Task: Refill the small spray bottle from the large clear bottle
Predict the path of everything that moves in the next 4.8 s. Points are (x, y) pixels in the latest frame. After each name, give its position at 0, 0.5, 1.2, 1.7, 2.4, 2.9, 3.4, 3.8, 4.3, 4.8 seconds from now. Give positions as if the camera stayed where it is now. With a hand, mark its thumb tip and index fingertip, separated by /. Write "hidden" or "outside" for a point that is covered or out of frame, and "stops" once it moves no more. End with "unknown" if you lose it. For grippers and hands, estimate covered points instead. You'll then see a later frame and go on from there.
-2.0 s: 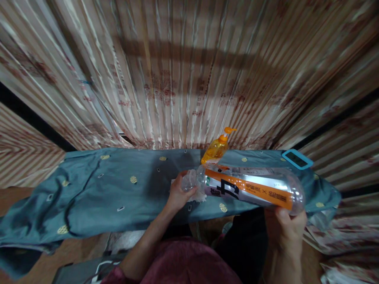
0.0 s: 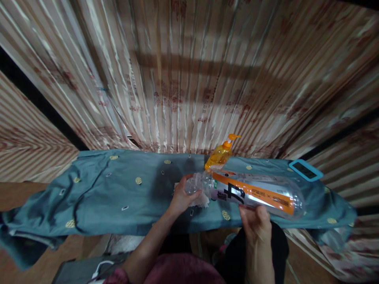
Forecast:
right hand: (257, 203)/(254, 192) (255, 199)/(254, 185) (254, 202)/(253, 192) (253, 201)/(253, 191) (250, 202)/(254, 190) (250, 202)/(254, 191) (252, 203)/(254, 190) (252, 201)/(256, 187) (253, 199)/(254, 184) (252, 197)/(253, 182)

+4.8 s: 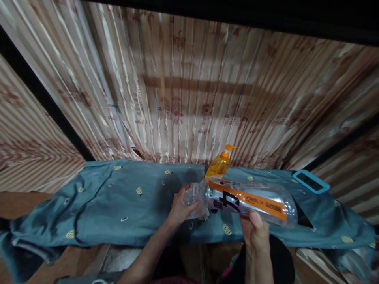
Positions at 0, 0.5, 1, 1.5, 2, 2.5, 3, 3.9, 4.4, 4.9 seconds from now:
right hand: (249, 207)/(252, 192) (248, 209)/(251, 195) (250, 208)/(253, 195) (250, 209)/(252, 199) (250, 209)/(254, 196) (249, 209)/(254, 194) (249, 210)/(254, 196) (250, 210)/(253, 204) (249, 211)/(254, 197) (250, 209)/(255, 193)

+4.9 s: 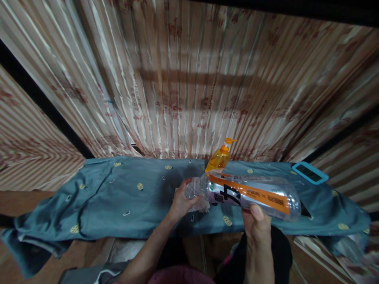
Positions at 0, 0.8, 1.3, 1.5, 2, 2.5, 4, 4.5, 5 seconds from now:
right hand: (249, 200)/(255, 185) (249, 200)/(253, 186) (250, 200)/(254, 188) (249, 200)/(257, 184) (249, 199)/(256, 184) (249, 199)/(255, 184) (250, 207)/(250, 199) (251, 204)/(252, 198) (253, 206)/(258, 190)

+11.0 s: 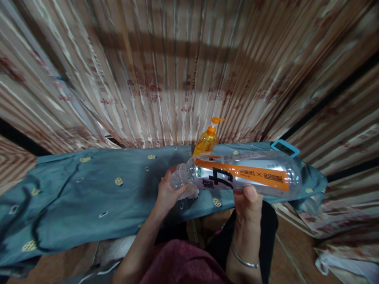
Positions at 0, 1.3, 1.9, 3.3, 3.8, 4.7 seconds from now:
right hand: (243, 183)/(244, 163) (239, 187)/(247, 162) (229, 186)/(234, 165) (220, 181)/(230, 161) stops

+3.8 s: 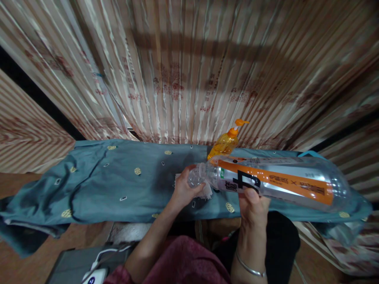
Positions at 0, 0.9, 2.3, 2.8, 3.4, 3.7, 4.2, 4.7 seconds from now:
right hand: (242, 185)/(257, 166) (243, 184)/(258, 166) (242, 185)/(241, 179) (241, 186)/(243, 177) stops

